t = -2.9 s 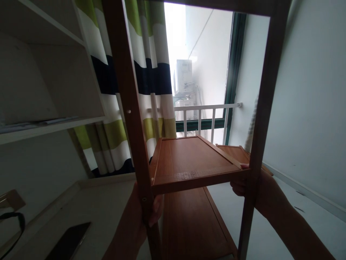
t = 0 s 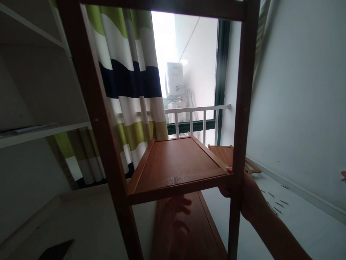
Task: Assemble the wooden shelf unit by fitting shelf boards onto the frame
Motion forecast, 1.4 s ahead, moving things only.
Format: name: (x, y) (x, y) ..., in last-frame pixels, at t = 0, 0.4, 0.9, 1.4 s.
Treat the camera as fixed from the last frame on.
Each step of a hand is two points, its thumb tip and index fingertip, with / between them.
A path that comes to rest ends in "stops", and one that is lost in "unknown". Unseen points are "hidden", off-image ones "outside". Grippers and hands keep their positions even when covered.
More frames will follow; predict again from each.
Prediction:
right hand: (224, 168)/(231, 183) (226, 169)/(232, 187) (222, 176)/(225, 190) (220, 178)/(225, 192)

